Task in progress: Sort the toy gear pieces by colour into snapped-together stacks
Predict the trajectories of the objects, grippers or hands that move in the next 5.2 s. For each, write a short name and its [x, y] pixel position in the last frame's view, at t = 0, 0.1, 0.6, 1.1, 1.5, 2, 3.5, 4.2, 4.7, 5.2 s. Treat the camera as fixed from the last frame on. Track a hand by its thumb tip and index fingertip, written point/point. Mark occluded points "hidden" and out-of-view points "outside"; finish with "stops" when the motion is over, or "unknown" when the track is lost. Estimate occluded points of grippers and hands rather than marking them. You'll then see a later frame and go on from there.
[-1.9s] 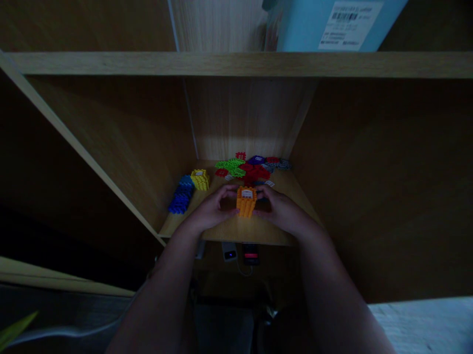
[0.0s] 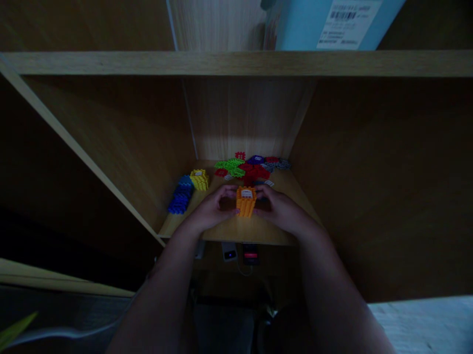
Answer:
stack of orange gear pieces: [246, 201] [246, 201] [246, 201] [246, 201] [245, 201] [246, 201] [246, 201] [245, 201] [228, 196] [209, 192]
left hand: [241, 212]/[239, 190] [242, 212]/[239, 190] [242, 212]/[239, 191] [241, 210]/[239, 188] [241, 209]/[239, 188] [240, 207]/[238, 185] [237, 204]/[237, 186] [225, 204]/[221, 212] [252, 279]/[242, 279] [249, 289]/[241, 292]
right hand: [253, 210]/[251, 192] [253, 210]/[251, 192] [254, 208]/[251, 192] [255, 207]/[252, 191] [254, 207]/[252, 192] [255, 206]/[252, 190] [256, 209]/[254, 190] [250, 217]/[250, 194] [233, 211]/[236, 189] unknown

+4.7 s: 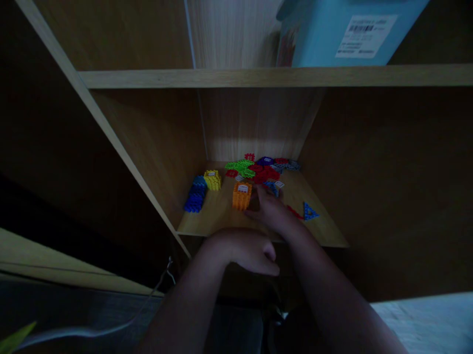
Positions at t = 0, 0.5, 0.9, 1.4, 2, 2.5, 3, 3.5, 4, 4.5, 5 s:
stack of orange gear pieces: [242, 196] [223, 191] [210, 188] stops
red square gear piece: hidden hidden hidden hidden hidden hidden hidden [266, 179] [247, 200] [250, 200] [249, 203]
left hand: [270, 274]/[260, 273] [267, 283]/[260, 285] [263, 283]/[255, 287] [252, 253]/[250, 260] [257, 211]/[256, 196] [249, 205]/[251, 200] [255, 201]/[251, 189] [253, 196]/[247, 182] [239, 197]/[246, 196] [245, 206]/[246, 203] [251, 211]/[246, 210]

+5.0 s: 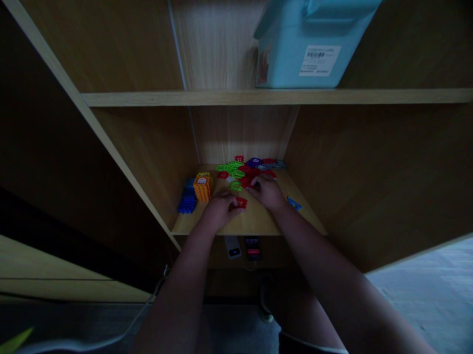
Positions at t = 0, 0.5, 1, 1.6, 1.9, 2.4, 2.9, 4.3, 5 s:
red square gear piece: [246, 183] [239, 196] [238, 198] [239, 198] [240, 198] [239, 198] [240, 198] hidden hidden
red square gear piece: hidden hidden hidden hidden [250, 180] [250, 182] [248, 185] [239, 194] [237, 197]
left hand: [241, 209]/[237, 209] [234, 206]/[233, 201] [232, 205]/[234, 202] [232, 205]/[234, 202] [232, 205]/[234, 203] [233, 204]/[235, 203] [233, 199]/[235, 192] [229, 195]/[233, 190] [227, 198]/[233, 195]
right hand: [248, 188]/[251, 186] [242, 201]/[248, 198] [241, 206]/[247, 202] [241, 207]/[245, 199] [251, 185]/[252, 188] [250, 188]/[252, 181] [253, 182]/[250, 180] [243, 202]/[248, 196] [242, 204]/[246, 199]

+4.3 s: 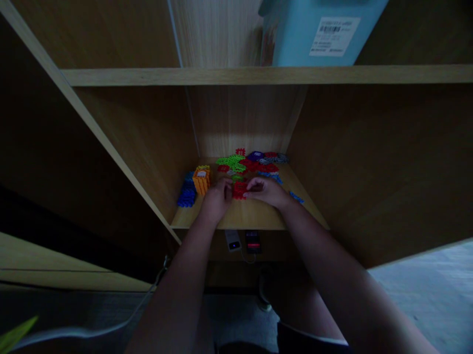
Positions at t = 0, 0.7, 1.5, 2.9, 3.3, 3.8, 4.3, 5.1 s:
red square gear piece: hidden hidden hidden [261, 169] [264, 171] [256, 168] [234, 179] [236, 182]
right hand: [244, 195]/[249, 190] [243, 198]/[246, 193] [243, 198]/[245, 192] [263, 174]/[262, 173] [267, 176]/[267, 174] [256, 173]/[260, 168] [239, 190]/[233, 183] [240, 192]/[237, 181]

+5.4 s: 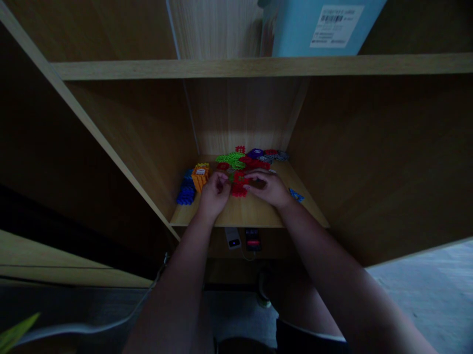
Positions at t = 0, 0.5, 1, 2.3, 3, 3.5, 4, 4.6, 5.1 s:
red square gear piece: [241, 179] [239, 188] stops
left hand: [229, 185]/[228, 180] [230, 195]/[234, 181] [235, 197]/[237, 182] [232, 193]/[235, 183] [230, 192]/[233, 183] [230, 192]/[233, 184] [231, 192]/[234, 183] [229, 190]/[234, 182] [231, 185]/[233, 179]
right hand: [244, 188]/[243, 180] [243, 195]/[242, 189] [243, 195]/[244, 190] [248, 173]/[250, 169] [248, 173]/[251, 168] [249, 173]/[253, 166] [256, 170]/[257, 159] [265, 162]/[263, 160] [256, 165]/[255, 159]

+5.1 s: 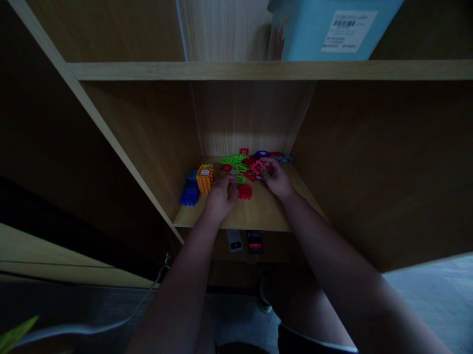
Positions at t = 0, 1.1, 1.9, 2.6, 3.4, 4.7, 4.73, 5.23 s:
red square gear piece: [258, 169] [246, 179] [244, 182] [243, 189] stops
right hand: [260, 167]/[259, 161] [250, 182]/[247, 174] [248, 191]/[251, 184] [248, 195]/[251, 191] [247, 196]/[249, 192] [247, 198]/[249, 192] [247, 198]/[249, 192] [266, 168]/[265, 170]

